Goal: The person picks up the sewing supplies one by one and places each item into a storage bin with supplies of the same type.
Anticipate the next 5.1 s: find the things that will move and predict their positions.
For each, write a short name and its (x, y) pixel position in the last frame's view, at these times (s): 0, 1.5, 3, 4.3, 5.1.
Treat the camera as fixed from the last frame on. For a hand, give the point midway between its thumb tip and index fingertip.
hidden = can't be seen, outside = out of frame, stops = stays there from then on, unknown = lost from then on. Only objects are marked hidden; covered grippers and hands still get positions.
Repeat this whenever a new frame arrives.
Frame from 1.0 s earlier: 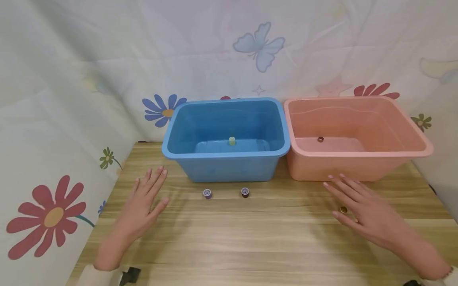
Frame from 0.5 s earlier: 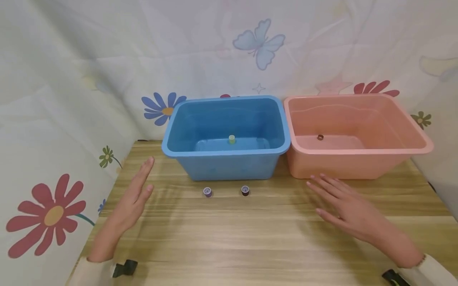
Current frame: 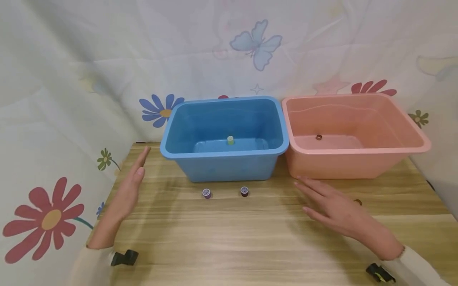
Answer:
dark purple thread spool: (244, 191) (244, 191) (246, 189) (249, 184) (246, 166)
left hand: (145, 155) (164, 141) stops
right hand: (293, 195) (253, 187) (241, 189) (244, 185) (241, 169)

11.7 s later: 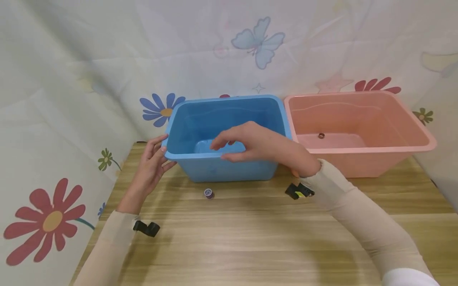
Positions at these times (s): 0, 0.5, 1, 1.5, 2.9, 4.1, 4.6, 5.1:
light purple thread spool: (208, 193) (208, 193) (208, 193) (208, 193) (210, 190) (213, 188) (214, 185) (217, 179)
right hand: (213, 155) (217, 190) (218, 194) (213, 191) (206, 190) (206, 189) (209, 185) (211, 180)

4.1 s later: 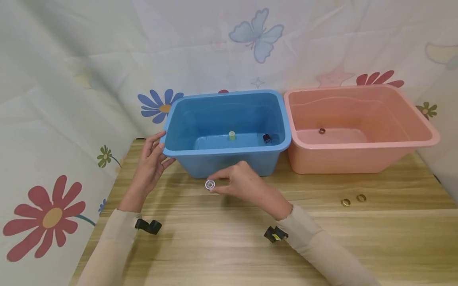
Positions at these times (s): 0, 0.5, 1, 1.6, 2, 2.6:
light purple thread spool: (210, 185) (212, 182) (214, 175) (212, 160) (210, 138) (205, 123)
right hand: (205, 186) (207, 182) (209, 177) (208, 162) (205, 141) (200, 127)

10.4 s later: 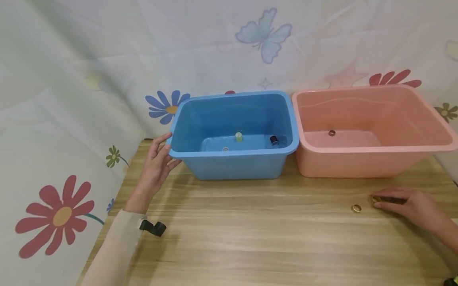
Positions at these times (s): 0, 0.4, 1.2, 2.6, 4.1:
gold thimble ring: (376, 199) (375, 196) (366, 190) hidden (386, 96)
right hand: (367, 200) (366, 197) (358, 190) unknown

